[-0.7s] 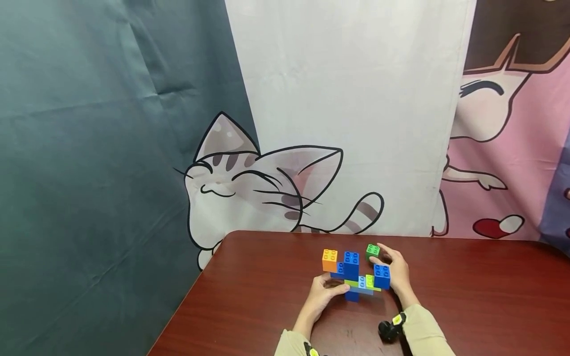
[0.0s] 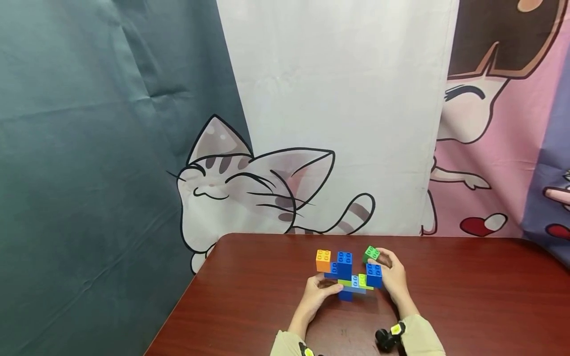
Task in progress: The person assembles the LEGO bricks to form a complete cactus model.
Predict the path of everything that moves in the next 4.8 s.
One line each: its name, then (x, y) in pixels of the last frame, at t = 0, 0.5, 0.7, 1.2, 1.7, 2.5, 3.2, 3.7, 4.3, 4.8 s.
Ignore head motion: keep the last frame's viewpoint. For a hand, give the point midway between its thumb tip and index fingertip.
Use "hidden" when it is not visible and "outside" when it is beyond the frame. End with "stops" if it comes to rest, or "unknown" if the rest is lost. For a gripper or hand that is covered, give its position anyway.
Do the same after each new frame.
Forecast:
green square LEGO brick: (371, 255) (376, 261) (379, 260) (380, 253) (372, 243) (349, 248) (343, 250) stops
right hand: (375, 256) (381, 266) (382, 264) (385, 253) (378, 242) (352, 246) (346, 249) stops

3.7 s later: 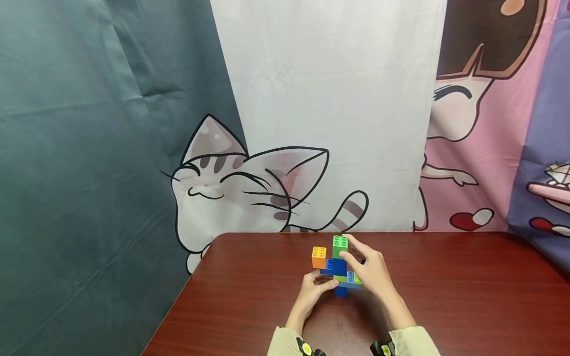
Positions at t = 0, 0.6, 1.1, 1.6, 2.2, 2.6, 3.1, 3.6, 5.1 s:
green square LEGO brick: (340, 246) (339, 247) (340, 247) (340, 247) (341, 241) (345, 239) (339, 234) (340, 233) (347, 241)
left hand: (337, 278) (336, 277) (337, 278) (336, 277) (337, 276) (338, 276) (336, 272) (335, 273) (348, 282)
right hand: (343, 244) (342, 246) (343, 246) (342, 246) (350, 244) (352, 246) (356, 252) (358, 257) (371, 259)

